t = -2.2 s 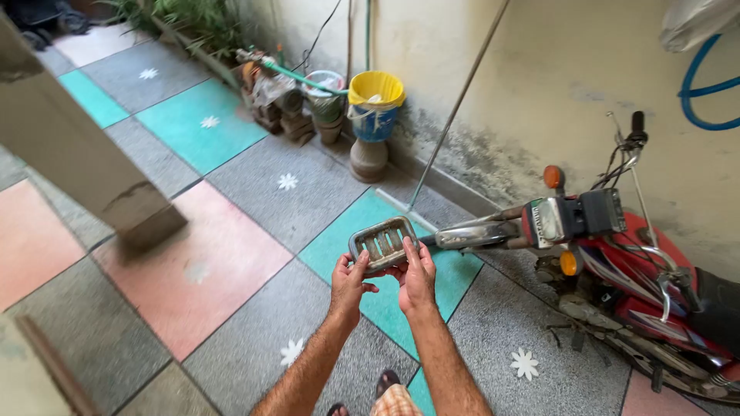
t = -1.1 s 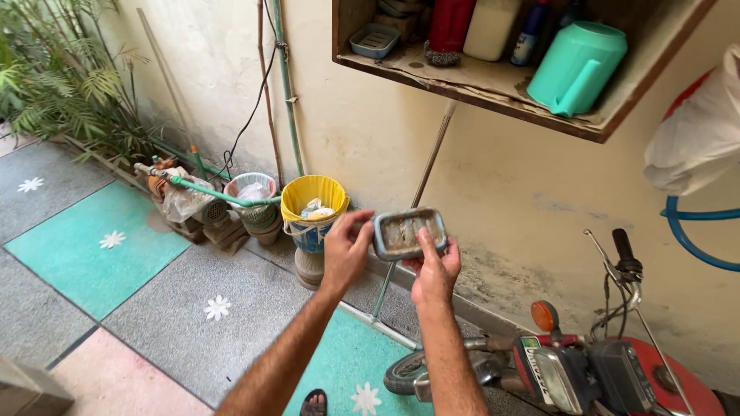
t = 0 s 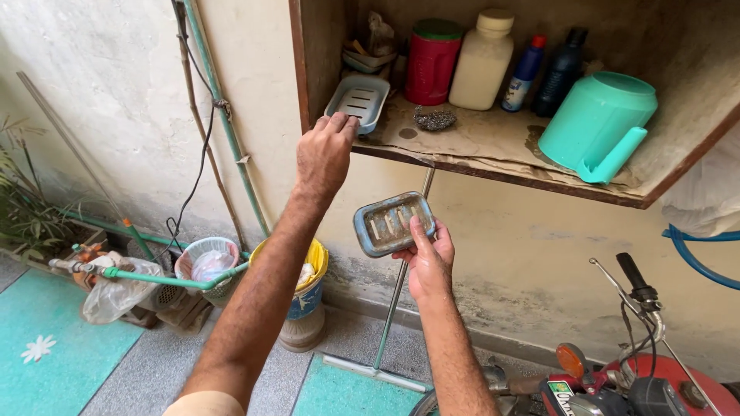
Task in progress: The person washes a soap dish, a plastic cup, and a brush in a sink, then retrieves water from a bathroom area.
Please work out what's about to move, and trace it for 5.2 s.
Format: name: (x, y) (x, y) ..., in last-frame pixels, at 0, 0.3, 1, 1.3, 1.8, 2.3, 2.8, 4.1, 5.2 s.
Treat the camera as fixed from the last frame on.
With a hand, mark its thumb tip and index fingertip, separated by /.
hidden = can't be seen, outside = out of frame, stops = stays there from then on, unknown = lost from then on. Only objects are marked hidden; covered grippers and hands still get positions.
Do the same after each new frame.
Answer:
dirty grey-blue soap dish tray: (394, 223) (384, 232) (378, 285) (385, 289) (396, 297) (479, 274) (488, 271) hidden hidden
light blue slotted soap dish: (356, 103) (356, 162) (362, 259) (371, 272) (389, 271) (444, 261) (450, 262) hidden hidden
teal plastic mug: (597, 122) (597, 122) (597, 122) (597, 122) (597, 122) (597, 122) (595, 117) outside hidden
left hand: (347, 133)/(352, 122) (335, 193)/(335, 187) (326, 278)/(332, 271) (333, 283)/(339, 276) (366, 272)/(364, 260) (418, 255)/(426, 252) (424, 255)/(426, 250) unknown
right hand: (417, 219)/(420, 216) (407, 229)/(409, 223) (401, 261)/(386, 256) (421, 261)/(390, 261) (418, 266)/(414, 262) (579, 192)/(648, 183) (588, 174)/(613, 168) outside unknown

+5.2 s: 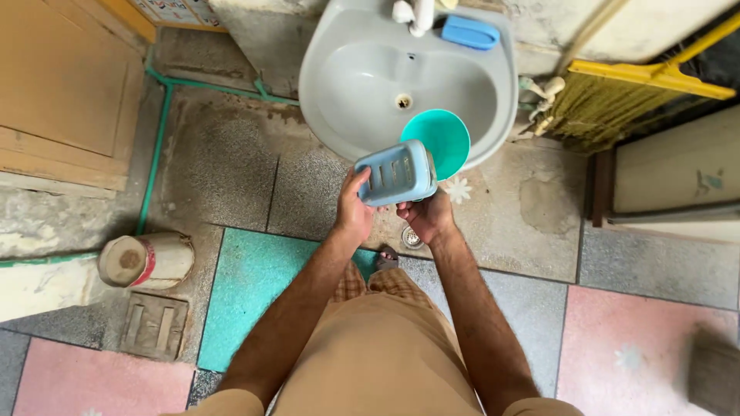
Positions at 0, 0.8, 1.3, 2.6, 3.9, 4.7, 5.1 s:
light blue slotted soap dish: (392, 173) (343, 65) (358, 59) (413, 76) (415, 81) (406, 67) (406, 67)
teal plastic mug: (437, 142) (407, 44) (410, 5) (410, 5) (410, 5) outside outside
left hand: (363, 172)/(370, 167) (330, 62)/(326, 61) (347, 53)/(346, 52) (408, 21)/(401, 14) (408, 101)/(422, 63) (406, 82)/(399, 61) (401, 71)/(401, 63)
right hand: (425, 181)/(407, 185) (396, 110)/(383, 111) (397, 101)/(386, 114) (408, 86)/(428, 93) (409, 94)/(429, 86) (420, 67)/(420, 64) (418, 75)/(419, 73)

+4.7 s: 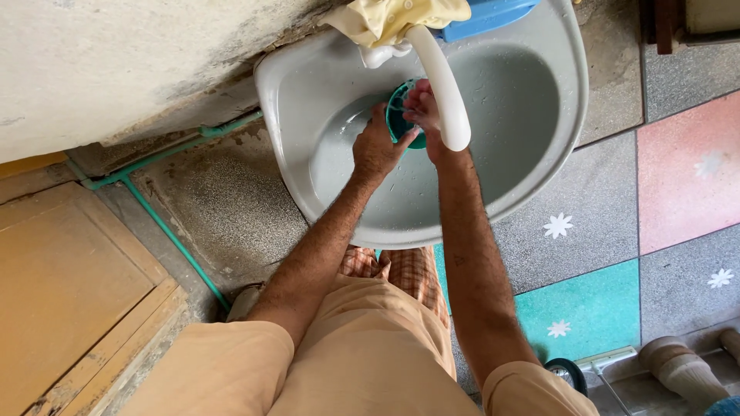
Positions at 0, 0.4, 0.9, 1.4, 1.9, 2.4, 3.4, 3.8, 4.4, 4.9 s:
teal plastic mug: (405, 116) (413, 119) (414, 130) stops
left hand: (416, 131)/(388, 100) (399, 112)/(390, 96) (433, 76)/(439, 93) (447, 101)/(440, 89) (419, 109)/(422, 94) (371, 91)/(381, 75) (442, 57)/(449, 62) (423, 96)/(423, 86) (389, 151)/(382, 141) (392, 192)/(389, 180)
right hand: (423, 96)/(420, 89) (425, 109)/(422, 99) (431, 102)/(429, 90) (435, 88)/(443, 81) (449, 85)/(429, 83) (447, 86)/(424, 72) (441, 113)/(438, 100) (423, 108)/(429, 89) (428, 163)/(421, 159) (416, 190)/(414, 178)

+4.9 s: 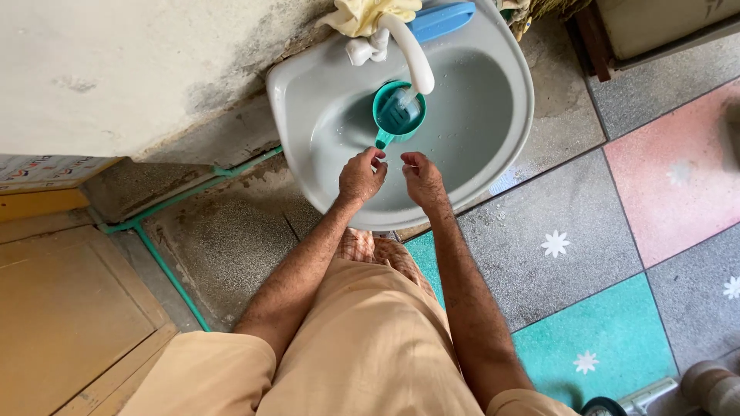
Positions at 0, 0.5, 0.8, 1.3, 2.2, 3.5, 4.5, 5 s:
left hand: (385, 165)/(382, 156) (388, 188)/(387, 181) (387, 190)/(386, 181) (365, 182)/(365, 176) (340, 165)/(342, 158) (391, 126)/(379, 132) (380, 142)/(379, 155) (376, 136)/(372, 151)
right hand: (405, 165)/(403, 157) (398, 185)/(397, 173) (396, 185)/(392, 177) (374, 180)/(373, 172) (396, 167)/(389, 163) (409, 157)/(402, 155) (422, 114)/(430, 102) (414, 124)/(418, 113)

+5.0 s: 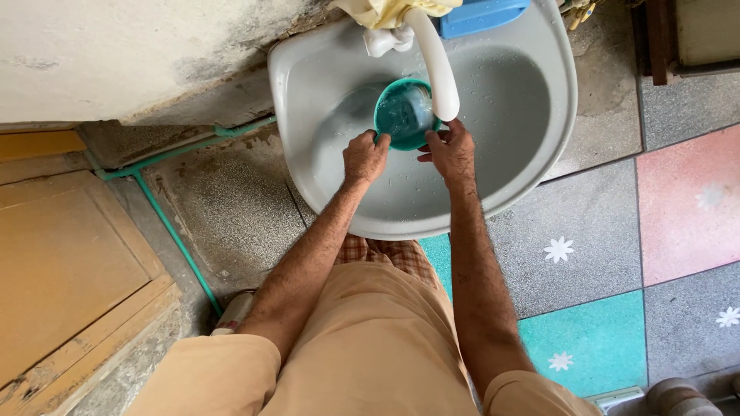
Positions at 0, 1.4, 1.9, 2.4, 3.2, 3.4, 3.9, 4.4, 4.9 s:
dirty grey-blue soap dish tray: hidden hidden hidden (426, 99) (335, 59) (326, 54) stops
light blue slotted soap dish: (409, 112) (422, 105) (417, 104) (403, 106) (311, 72) (304, 69) (309, 71) stops
teal plastic mug: (407, 113) (420, 106) (415, 105) (403, 109) (307, 75) (299, 70) (305, 75) stops
left hand: (386, 136)/(380, 149) (405, 132)/(393, 145) (399, 131)/(390, 144) (385, 136)/(375, 153) (295, 108)/(292, 122) (289, 105)/(285, 124) (270, 104)/(267, 106) (391, 112)/(406, 111) (462, 69)/(454, 62)
right hand: (431, 130)/(438, 115) (451, 125)/(454, 107) (446, 123)/(447, 107) (430, 127)/(430, 114) (343, 95)/(342, 70) (333, 88)/(333, 64) (348, 83)/(350, 73) (435, 74)/(437, 70) (463, 68)/(456, 68)

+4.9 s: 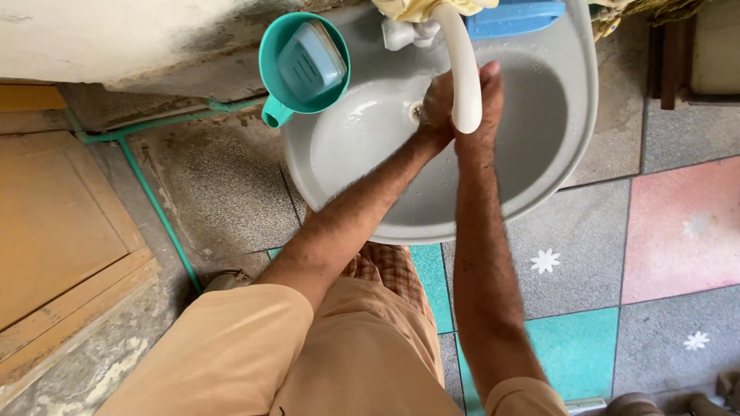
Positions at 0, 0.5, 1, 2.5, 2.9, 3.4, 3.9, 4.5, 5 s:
left hand: (471, 73)/(463, 64) (428, 70)/(445, 54) (428, 80)/(453, 69) (258, 20)/outside (381, 107)/(388, 82) (455, 68)/(471, 73) (344, 143)/(352, 127) (316, 194)/(322, 179) (327, 193)/(321, 181)
right hand: (473, 72)/(465, 71) (476, 72)/(450, 64) (474, 83)/(453, 72) outside/(299, 6) (460, 70)/(444, 75) (440, 64)/(441, 67) (375, 116)/(369, 132) (447, 72)/(441, 79) (369, 136)/(356, 141)

